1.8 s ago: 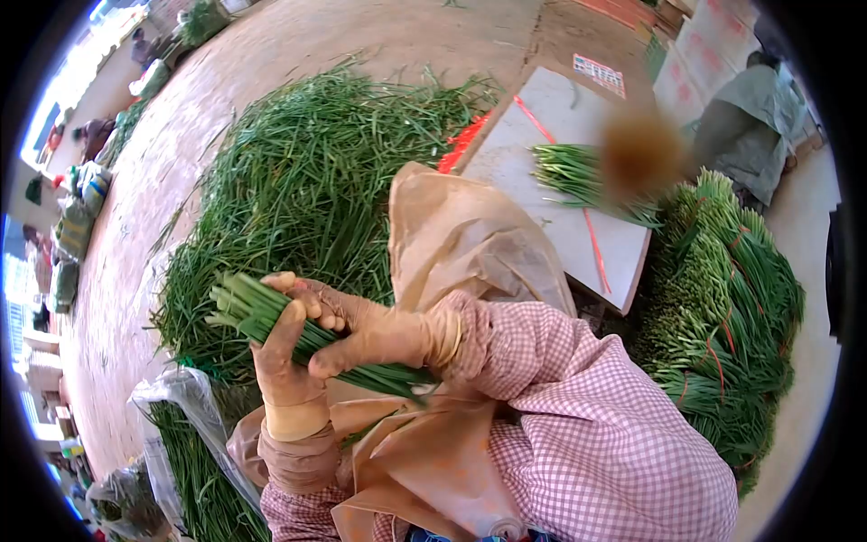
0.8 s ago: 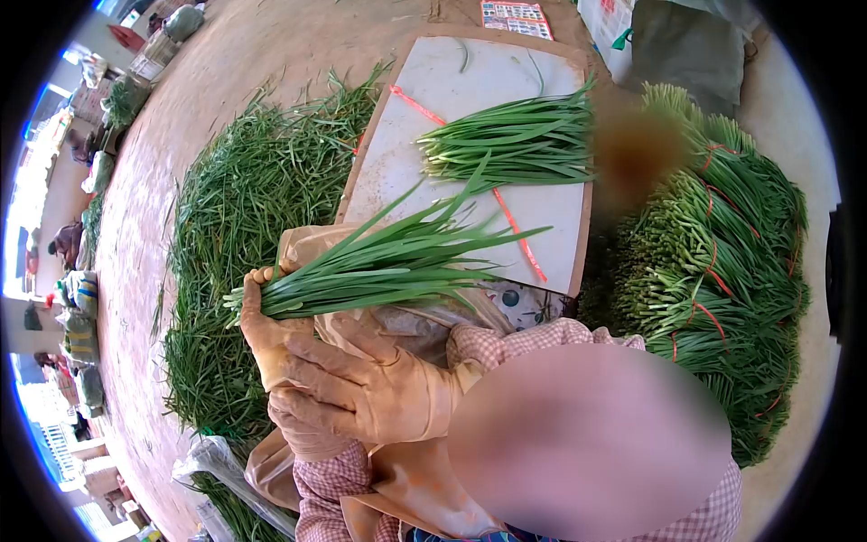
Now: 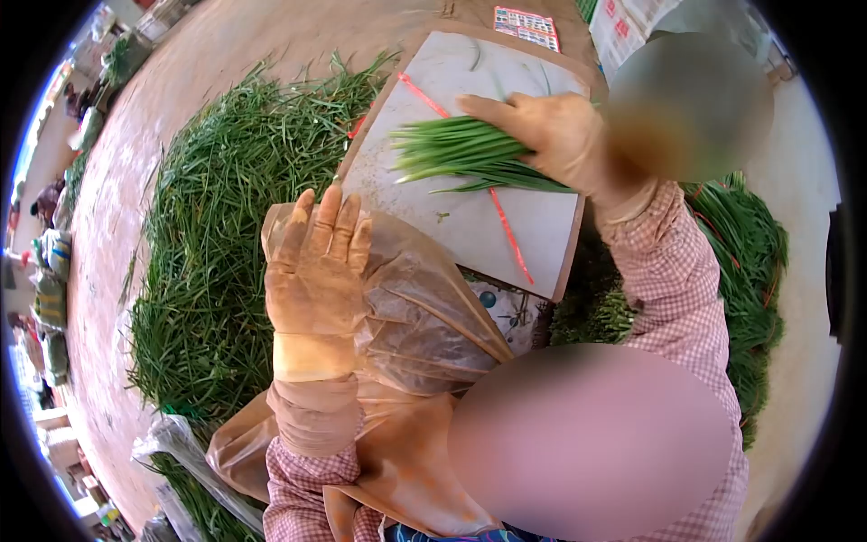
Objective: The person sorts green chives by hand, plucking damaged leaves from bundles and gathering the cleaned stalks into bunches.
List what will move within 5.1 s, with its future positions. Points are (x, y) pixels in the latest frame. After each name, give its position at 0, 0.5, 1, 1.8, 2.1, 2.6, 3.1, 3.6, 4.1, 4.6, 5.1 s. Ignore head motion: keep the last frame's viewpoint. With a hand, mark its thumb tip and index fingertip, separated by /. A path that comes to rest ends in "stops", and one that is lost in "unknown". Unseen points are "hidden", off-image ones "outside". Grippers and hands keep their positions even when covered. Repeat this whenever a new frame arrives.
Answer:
trimmed bunch of green chives: (477, 146) (497, 139) hidden hidden hidden hidden hidden hidden hidden hidden hidden
leafy bunch of chives with yellowed leaves: hidden hidden (241, 526) (241, 526) (241, 526) (256, 540) (256, 537) (220, 528) outside (247, 539) (199, 527)
left hand: (287, 224)/(311, 194) (250, 291)/(264, 262) (213, 479)/(208, 461) outside outside outside outside outside outside outside outside
right hand: (505, 148)/(467, 109) (476, 186)/(479, 129) (304, 256)/(278, 209) outside outside outside outside outside outside outside outside

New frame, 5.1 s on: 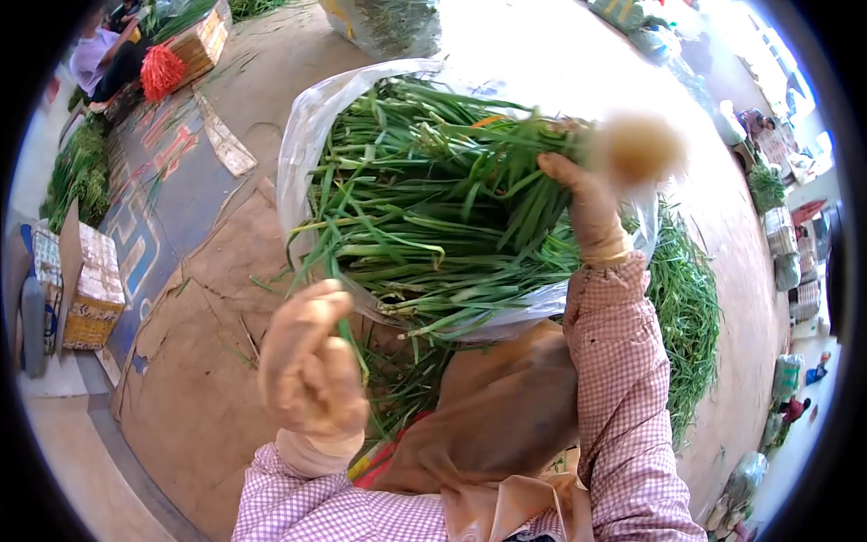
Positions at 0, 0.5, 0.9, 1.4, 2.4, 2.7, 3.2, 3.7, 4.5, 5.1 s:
leafy bunch of chives with yellowed leaves: (522, 165) (556, 180) (599, 212) (696, 342) (670, 434) (670, 438) (670, 444) (707, 402) (662, 424) (630, 424)
left hand: (330, 338)/(311, 297) (527, 213)/(523, 156) (472, 187)/(474, 148) (489, 198)/(493, 162) (699, 437)/(675, 392) (673, 486)/(670, 443) (643, 482)/(632, 484) (720, 358)/(716, 360) (601, 435)/(653, 409) (547, 450)/(576, 401)
right hand: (536, 161)/(544, 132) (525, 208)/(547, 133) (642, 177)/(644, 170) (759, 385)/(758, 375) (697, 421)/(696, 418) (697, 421)/(694, 420) (676, 423)/(675, 419) (603, 403)/(595, 400) (656, 390)/(646, 369) (693, 385)/(699, 381)

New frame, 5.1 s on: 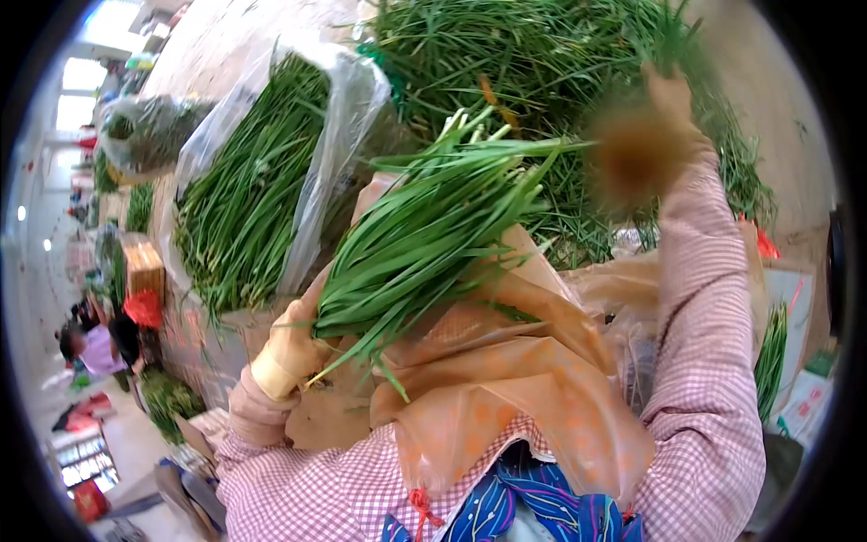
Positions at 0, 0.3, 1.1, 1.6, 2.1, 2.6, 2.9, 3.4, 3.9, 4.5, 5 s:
leafy bunch of chives with yellowed leaves: (427, 230) (416, 247) (437, 245) (418, 277) (434, 277) (434, 268) (429, 256) (424, 269) (413, 272) (424, 286) (416, 283)
left hand: (349, 326)/(344, 264) (350, 334)/(348, 262) (351, 351)/(346, 290) (359, 355)/(344, 299) (373, 359)/(355, 308) (386, 364)/(366, 320) (382, 359)/(377, 327) (382, 362)/(376, 334) (387, 369)/(381, 339) (385, 367)/(379, 338) (384, 372)/(380, 345)
right hand: (638, 70)/(646, 59) (491, 265)/(437, 149) (701, 55)/(685, 52) (446, 245)/(465, 186) (628, 115)/(632, 99) (544, 268)/(529, 254) (659, 145)/(649, 133) (641, 109)/(631, 116) (490, 337)/(479, 265) (731, 146)/(712, 133) (499, 225)/(501, 201)

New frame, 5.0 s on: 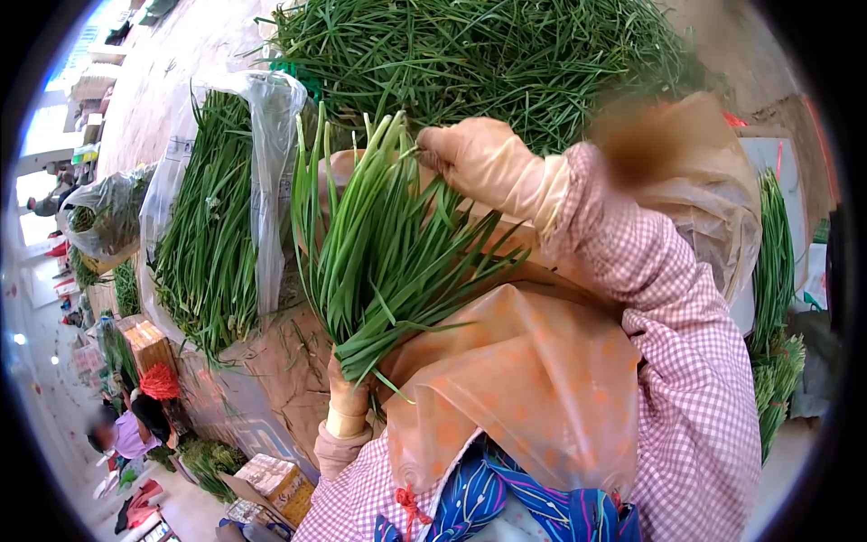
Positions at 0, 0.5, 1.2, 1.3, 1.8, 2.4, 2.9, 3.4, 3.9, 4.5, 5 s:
leafy bunch of chives with yellowed leaves: (379, 257) (380, 253) (377, 256) (378, 257) (375, 261) (383, 262) (387, 262) (391, 261) (441, 254) (450, 264) (468, 252)
left hand: (375, 356)/(364, 330) (368, 354)/(364, 330) (372, 359)/(368, 336) (372, 362)/(368, 339) (375, 358)/(372, 336) (368, 352)/(368, 334) (377, 357)/(370, 338) (348, 356)/(319, 309) (366, 372)/(389, 324) (434, 235)/(410, 141) (500, 271)/(510, 213)
right hand: (428, 168)/(426, 146) (466, 142)/(456, 133) (491, 153)/(490, 156) (517, 119)/(519, 127) (536, 222)/(526, 222) (412, 145)/(414, 154) (506, 156)/(511, 181) (479, 145)/(422, 176) (502, 123)/(429, 146) (490, 122)/(437, 148) (626, 143)/(554, 137)

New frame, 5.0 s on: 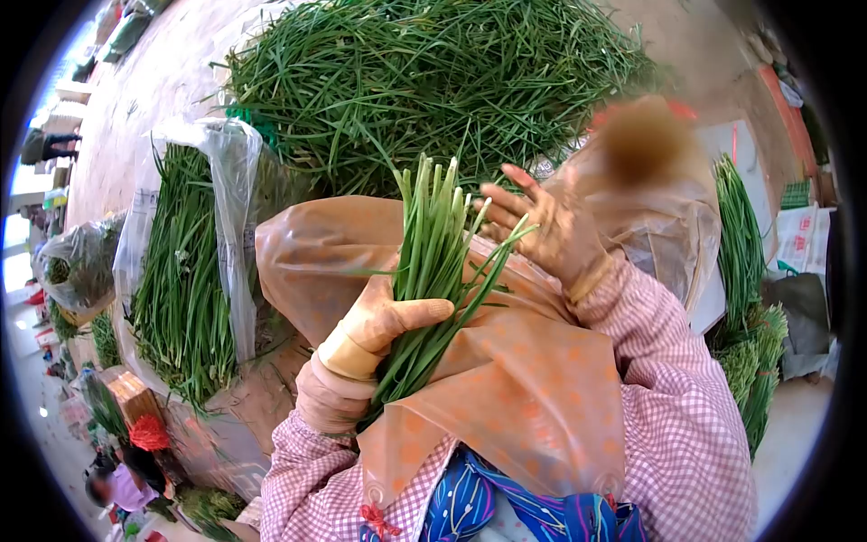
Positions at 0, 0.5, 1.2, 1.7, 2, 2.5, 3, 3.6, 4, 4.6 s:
leafy bunch of chives with yellowed leaves: (424, 291) (416, 310) (421, 312) (413, 313) (422, 311) (407, 310) (400, 320) (546, 100) (504, 125) (497, 166)
left hand: (455, 307)/(461, 248) (448, 306)/(464, 258) (466, 307)/(469, 251) (449, 305)/(447, 241) (455, 306)/(452, 243) (432, 305)/(436, 233) (391, 266)/(411, 236) (349, 256)/(372, 240) (395, 237)/(405, 217) (425, 210)/(412, 205)
right hand: (571, 161)/(499, 165) (468, 157)/(415, 175) (430, 179)/(428, 185) (591, 60)/(564, 59) (437, 172)/(428, 193) (561, 155)/(545, 150) (379, 218)/(370, 212) (637, 1)/(634, 11) (633, 17)/(632, 27) (618, 39)/(613, 51)

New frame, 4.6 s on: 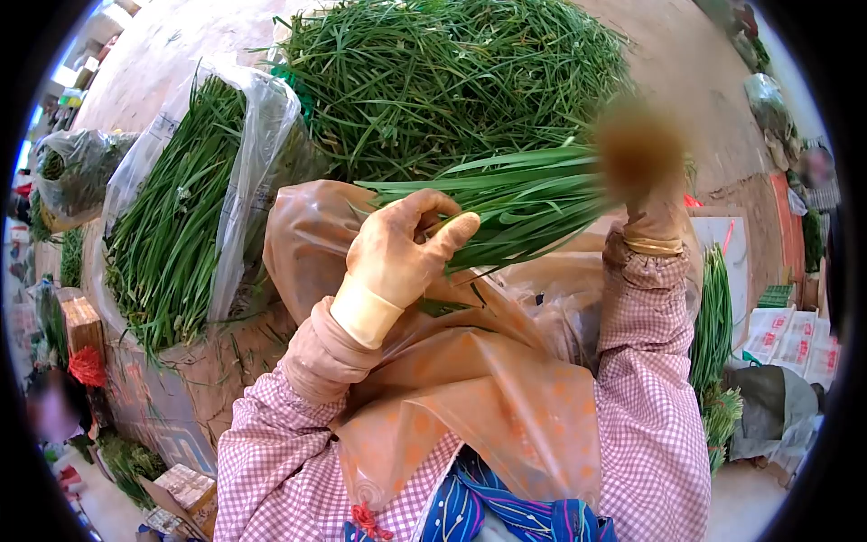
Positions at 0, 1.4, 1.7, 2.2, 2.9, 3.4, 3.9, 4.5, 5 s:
leafy bunch of chives with yellowed leaves: (522, 203) (381, 140) (347, 112) (373, 99) (393, 100) (366, 110) (377, 112) (376, 118) (369, 123)
small handful of loose chive stalks: hidden hidden hidden hidden (582, 177) (579, 159) (594, 163) (578, 181) (570, 176)
left hand: (460, 221)/(446, 214) (397, 222)/(408, 181) (365, 158)/(387, 123) (392, 138)/(394, 133) (423, 133)/(417, 141) (398, 150)/(396, 153) (411, 149)/(404, 158) (413, 147)/(405, 160) (404, 153)/(398, 168)
right hand: (659, 124)/(651, 134) (397, 356)/(388, 330) (545, 140)/(542, 140) (549, 167)/(550, 173) (601, 142)/(603, 149) (585, 126)/(591, 133) (602, 130)/(600, 129) (581, 136)/(584, 143) (581, 141)/(581, 149)

